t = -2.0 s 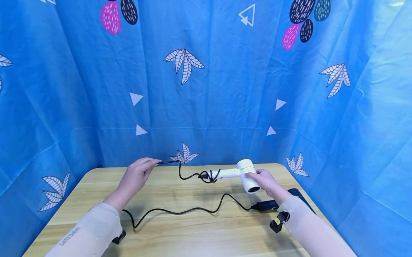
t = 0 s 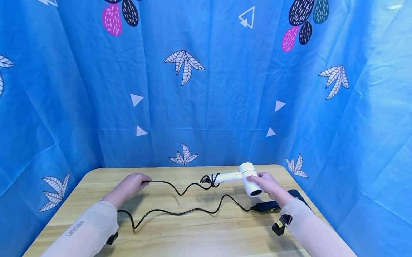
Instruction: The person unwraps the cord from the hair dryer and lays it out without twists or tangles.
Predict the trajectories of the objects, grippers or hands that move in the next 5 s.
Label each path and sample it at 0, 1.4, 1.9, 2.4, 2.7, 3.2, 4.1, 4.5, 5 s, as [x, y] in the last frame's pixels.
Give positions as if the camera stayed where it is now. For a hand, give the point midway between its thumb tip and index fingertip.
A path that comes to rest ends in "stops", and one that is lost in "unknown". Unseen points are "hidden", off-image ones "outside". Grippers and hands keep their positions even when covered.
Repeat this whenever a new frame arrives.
black power cord of the white hair dryer: [187, 188] [185, 197] stops
left hand: [147, 184] [145, 198] [143, 198] [145, 200] [146, 198] [153, 193] [176, 182] [187, 182] [196, 186]

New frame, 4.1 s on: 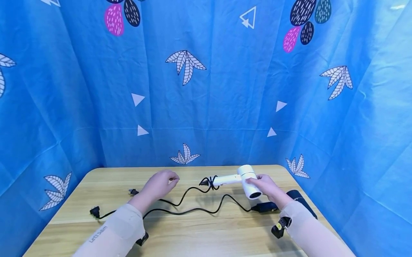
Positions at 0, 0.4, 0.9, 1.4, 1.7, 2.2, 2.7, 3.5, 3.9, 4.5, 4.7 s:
black power cord of the white hair dryer: [183, 197] [183, 197] [183, 197] [201, 191] [204, 191] [206, 185] [208, 182] [198, 175] [198, 177] [198, 186] [199, 189]
left hand: [176, 182] [187, 182] [196, 185] [205, 190] [207, 191] [206, 192] [206, 188] [199, 178] [197, 180] [197, 190] [198, 192]

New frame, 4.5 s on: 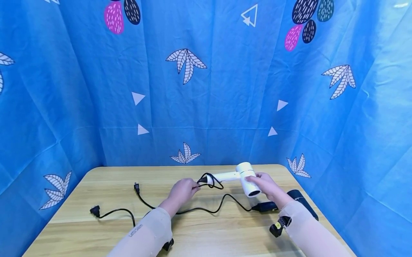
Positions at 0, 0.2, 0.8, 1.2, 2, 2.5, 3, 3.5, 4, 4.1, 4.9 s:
black power cord of the white hair dryer: [199, 186] [200, 189] [203, 190] [203, 188] [198, 173] [195, 167] [194, 170] [193, 180] [194, 187] [194, 188] [195, 194]
left hand: [197, 190] [198, 192] [200, 193] [201, 190] [196, 175] [193, 170] [191, 173] [191, 183] [191, 192] [192, 193] [192, 197]

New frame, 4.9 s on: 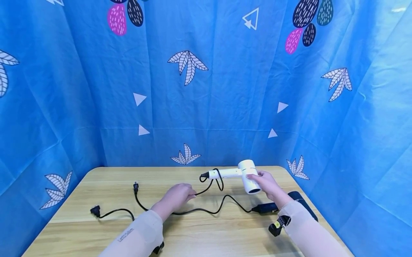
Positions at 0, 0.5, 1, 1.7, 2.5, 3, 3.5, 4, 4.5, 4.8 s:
white hair dryer: [245, 173] [246, 172] [245, 175] [247, 177] [248, 177] [251, 175] [257, 174] [262, 173] [266, 171] [267, 171]
black power cord of the white hair dryer: [196, 194] [196, 194] [192, 184] [186, 168] [181, 163] [176, 163] [173, 166] [171, 168] [170, 171] [169, 173]
left hand: [193, 198] [193, 197] [189, 187] [178, 171] [170, 166] [161, 165] [154, 167] [147, 169] [142, 171] [141, 172]
right hand: [247, 176] [248, 175] [249, 177] [250, 179] [251, 179] [254, 177] [260, 176] [264, 175] [269, 173] [270, 172]

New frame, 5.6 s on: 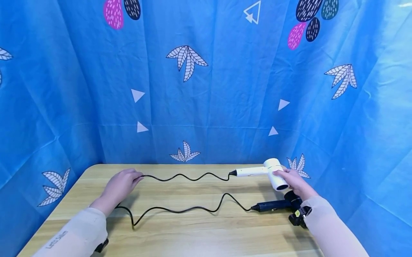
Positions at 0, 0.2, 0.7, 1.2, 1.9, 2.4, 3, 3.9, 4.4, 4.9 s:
white hair dryer: [270, 172] [271, 173] [271, 177] [267, 181] [264, 182] stops
black power cord of the white hair dryer: [170, 178] [170, 182] [169, 190] [168, 193] [168, 197] [168, 196] [167, 196] [166, 196] [165, 194] [162, 191]
left hand: [139, 178] [139, 182] [139, 191] [138, 198] [141, 202] [142, 200] [135, 199] [124, 195] [113, 190] [103, 185]
right hand: [273, 174] [273, 176] [272, 180] [269, 183] stops

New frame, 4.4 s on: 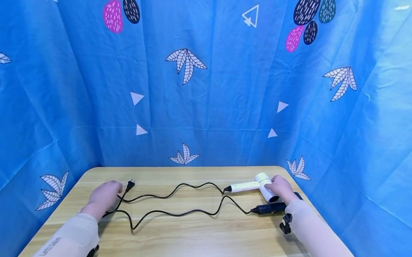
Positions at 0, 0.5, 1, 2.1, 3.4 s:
black power cord of the white hair dryer: [164, 197] [161, 194] [157, 191] stops
left hand: [112, 193] [101, 188] [93, 182] [93, 190] [98, 183]

